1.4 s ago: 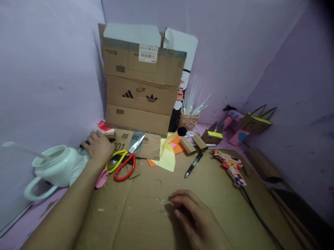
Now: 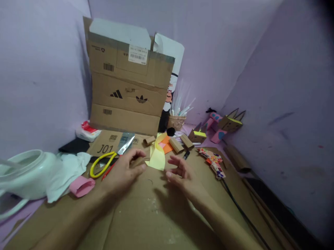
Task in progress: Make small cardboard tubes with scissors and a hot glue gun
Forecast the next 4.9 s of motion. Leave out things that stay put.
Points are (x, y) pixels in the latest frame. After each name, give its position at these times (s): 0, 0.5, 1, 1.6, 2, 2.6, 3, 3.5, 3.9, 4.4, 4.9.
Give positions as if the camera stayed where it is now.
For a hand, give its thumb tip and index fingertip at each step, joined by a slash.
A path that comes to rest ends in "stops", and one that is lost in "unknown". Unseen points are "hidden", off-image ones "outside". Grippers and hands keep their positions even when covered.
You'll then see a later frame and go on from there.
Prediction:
wide cardboard tube: (137, 163) (167, 186) (167, 186) (165, 183) (162, 182) (157, 174) (159, 176) stops
floral hot glue gun: (212, 160) (212, 160) (212, 160) (211, 157) (229, 149) (190, 179) (189, 182) (186, 182) (186, 181) stops
left hand: (145, 164)/(147, 158) (171, 198)/(168, 167) (176, 197)/(177, 177) (171, 193)/(172, 184) (168, 191)/(170, 180) (158, 182)/(164, 171) (155, 181)/(166, 171) (156, 183)/(166, 170) (154, 183)/(166, 171) stops
right hand: (163, 172)/(168, 157) (167, 195)/(165, 175) (168, 191)/(168, 172) (209, 163)/(219, 167) (218, 162)/(217, 161) (193, 198)/(185, 185) (190, 199)/(183, 190) (189, 200)/(182, 192) (189, 199)/(183, 192) (190, 198)/(185, 194) (190, 197)/(186, 194)

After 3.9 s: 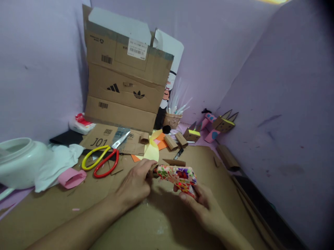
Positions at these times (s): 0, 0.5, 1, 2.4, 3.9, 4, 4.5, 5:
wide cardboard tube: (153, 171) (153, 171) (154, 171) (153, 170) (150, 166) stops
floral hot glue gun: (178, 176) (178, 176) (179, 175) (182, 173) (182, 173) (184, 171) (183, 172) (180, 175)
left hand: (147, 178)/(159, 166) (146, 178)/(159, 166) (145, 179)/(159, 165) (142, 180)/(157, 166) (143, 172)/(154, 161) stops
right hand: (179, 192)/(174, 186) (179, 191)/(175, 188) (179, 190)/(176, 188) (181, 186)/(179, 185) (181, 186)/(177, 181) (181, 186)/(177, 178) (181, 187)/(175, 176) (180, 189)/(176, 186)

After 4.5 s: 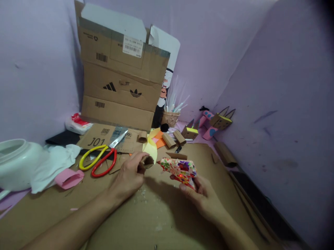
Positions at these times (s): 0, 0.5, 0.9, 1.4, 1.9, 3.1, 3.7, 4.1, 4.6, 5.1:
floral hot glue gun: (180, 169) (177, 172) (178, 173) (176, 175) (176, 177) (175, 179) (174, 178) (175, 176) (175, 177) (174, 179)
right hand: (178, 184)/(173, 174) (177, 186)/(174, 183) (177, 187)/(176, 185) (175, 189)/(174, 185) (174, 191)/(172, 188) (174, 195)/(169, 187) (173, 194)/(166, 187) (173, 193)/(166, 179) (173, 194)/(165, 179) (173, 195)/(168, 188)

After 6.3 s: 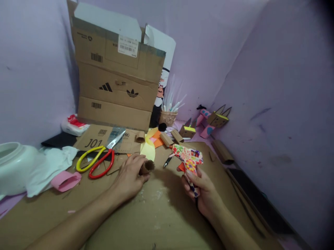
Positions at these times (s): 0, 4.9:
right hand: (185, 170)/(183, 170) (178, 148)/(178, 153)

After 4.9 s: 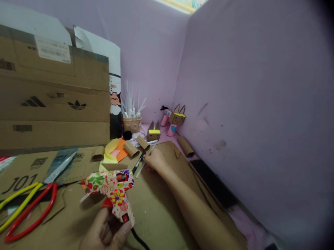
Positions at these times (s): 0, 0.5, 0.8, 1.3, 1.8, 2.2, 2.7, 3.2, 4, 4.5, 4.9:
floral hot glue gun: hidden hidden (127, 184) (126, 183) (125, 185) (125, 185) (125, 185) (125, 183) (137, 177) (132, 184) (128, 195)
long translucent glue stick: (146, 160) (157, 161) (196, 166) (196, 180) (185, 172) (173, 175) (177, 178) (181, 177) (181, 161) (181, 166) (180, 172)
right hand: (143, 156)/(144, 162) (156, 162)/(159, 164) (174, 160)/(169, 159) (166, 175)/(159, 177) (162, 170)/(156, 170) (155, 173)/(153, 173) (152, 176)/(152, 173) (127, 207)/(119, 196) (136, 192)/(136, 192) (131, 202)/(130, 190) (126, 214)/(123, 197)

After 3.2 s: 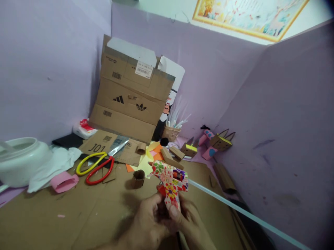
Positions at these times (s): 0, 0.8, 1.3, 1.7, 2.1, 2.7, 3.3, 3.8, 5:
wide cardboard tube: (138, 179) (137, 178) (139, 177) (143, 178) (144, 181) (145, 182) (145, 182) (146, 182) (144, 178)
floral hot glue gun: (170, 182) (179, 183) (174, 187) (169, 194) (171, 192) (169, 194) (169, 196) (171, 193) (167, 198)
long translucent glue stick: (237, 208) (236, 191) (238, 196) (235, 202) (235, 205) (234, 209) (235, 213) stops
left hand: (183, 222)/(182, 204) (136, 189)/(146, 166) (142, 189)/(145, 177) (140, 183)/(145, 175) (141, 184)/(147, 177) (139, 186)/(148, 177) (139, 186)/(148, 177) (139, 186)/(148, 180) (138, 182)/(146, 175)
right hand: (172, 204)/(161, 191) (178, 196)/(173, 196) (173, 203)/(169, 191) (167, 211)/(162, 194) (167, 209)/(163, 197) (166, 211)/(161, 200) (165, 212)/(161, 205) (167, 209)/(164, 204) (165, 215)/(161, 207)

